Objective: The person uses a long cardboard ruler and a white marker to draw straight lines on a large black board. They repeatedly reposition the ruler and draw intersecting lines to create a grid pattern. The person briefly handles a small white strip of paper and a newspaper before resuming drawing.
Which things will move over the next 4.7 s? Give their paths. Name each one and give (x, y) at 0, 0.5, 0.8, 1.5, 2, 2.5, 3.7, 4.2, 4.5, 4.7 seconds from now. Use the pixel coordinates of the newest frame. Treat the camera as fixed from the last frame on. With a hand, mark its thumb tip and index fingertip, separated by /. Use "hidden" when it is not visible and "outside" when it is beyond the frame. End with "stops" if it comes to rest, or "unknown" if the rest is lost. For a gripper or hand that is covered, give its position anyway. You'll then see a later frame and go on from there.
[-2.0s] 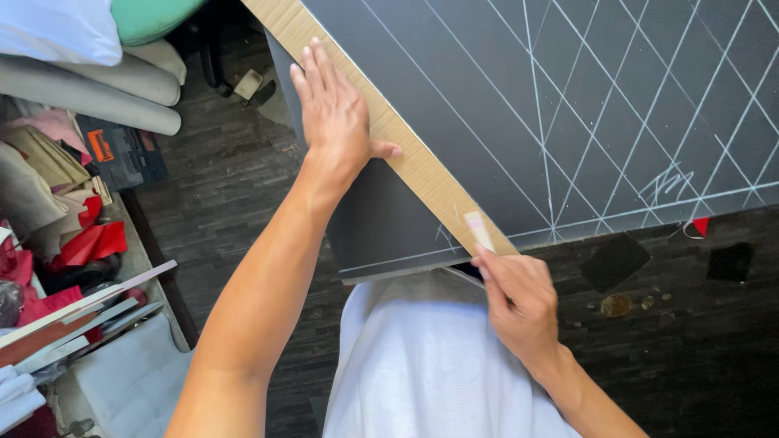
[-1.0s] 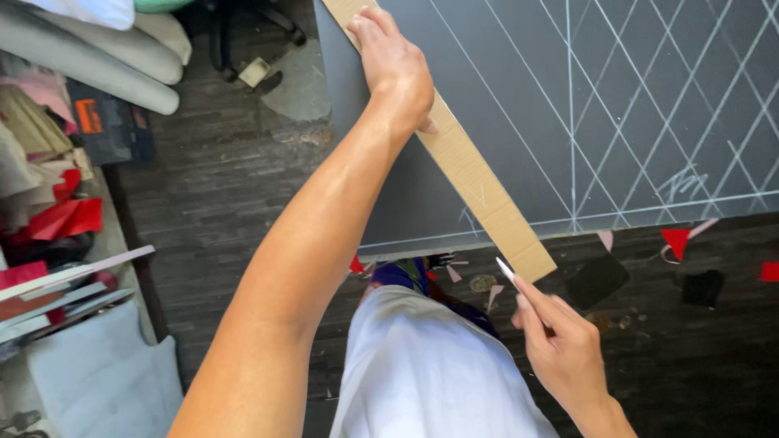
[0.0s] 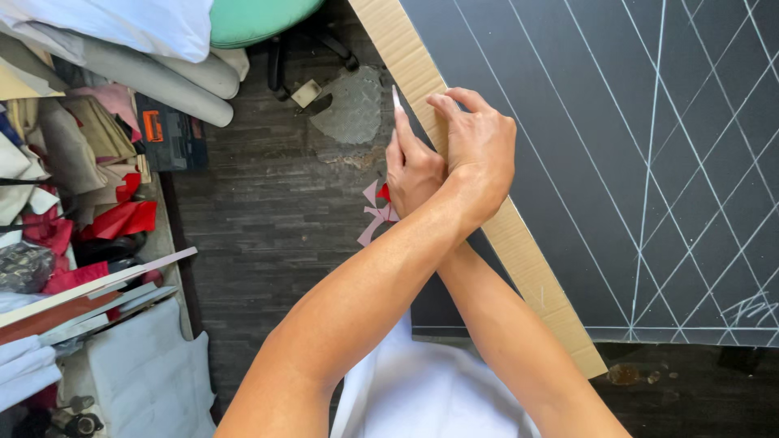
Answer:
long cardboard ruler: (469, 173) (474, 159) (451, 165) (452, 175) (455, 169) (454, 170) (455, 185) stops
white marker: (397, 103) (590, 278) (548, 291) (547, 287) (549, 285) (550, 285) hidden (489, 299) (461, 242) (395, 132)
left hand: (471, 154)/(463, 124) (475, 151)/(462, 81) (462, 182)/(443, 106) (464, 214)/(437, 125) (465, 215)/(439, 124) (469, 222)/(440, 124) (441, 182)/(441, 136) (433, 184)/(438, 135) (443, 181)/(446, 137) (441, 183)/(446, 141)
right hand: (399, 147)/(398, 114) (527, 313)/(561, 282) (510, 330)/(537, 297) (505, 328)/(531, 294) (506, 326)/(531, 293) (508, 326)/(533, 292) (435, 247)/(439, 233) (497, 347)/(498, 314) (462, 269)/(463, 239) (390, 183)/(395, 150)

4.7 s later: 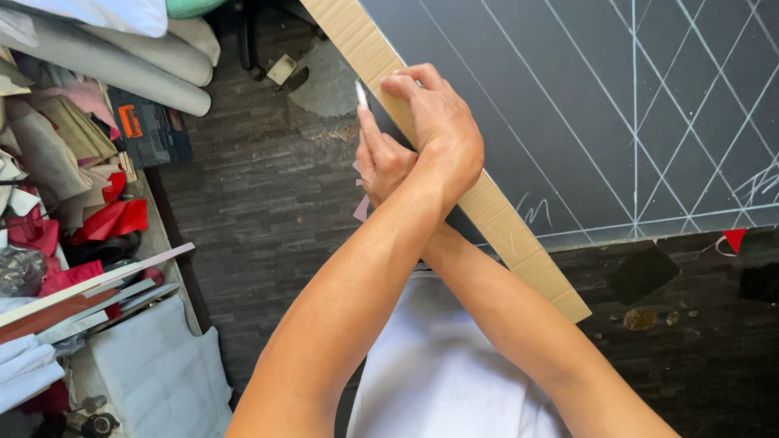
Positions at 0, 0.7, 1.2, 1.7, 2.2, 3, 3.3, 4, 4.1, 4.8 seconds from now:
long cardboard ruler: (441, 146) (413, 151) (406, 160) (407, 160) (408, 155) (406, 152) (405, 161) (395, 154) (396, 154) (400, 201)
white marker: (363, 99) (518, 234) (508, 244) (508, 242) (504, 242) (502, 242) (443, 249) (421, 232) (459, 274) (499, 303)
left hand: (424, 146)/(421, 99) (436, 197)/(372, 114) (380, 134)/(366, 109) (382, 131)/(367, 109) (384, 132)/(343, 95) (428, 185)/(390, 132) (403, 149)/(392, 134) (382, 160)/(384, 141) (375, 160)/(382, 139) (329, 133)/(317, 102)
right hand: (369, 157)/(367, 118) (491, 285)/(509, 246) (481, 295)/(495, 254) (482, 292)/(495, 252) (481, 289)/(494, 253) (481, 288)/(493, 255) (460, 283)/(451, 255) (432, 274)/(427, 247) (471, 315)/(464, 280) (466, 337)/(493, 307)

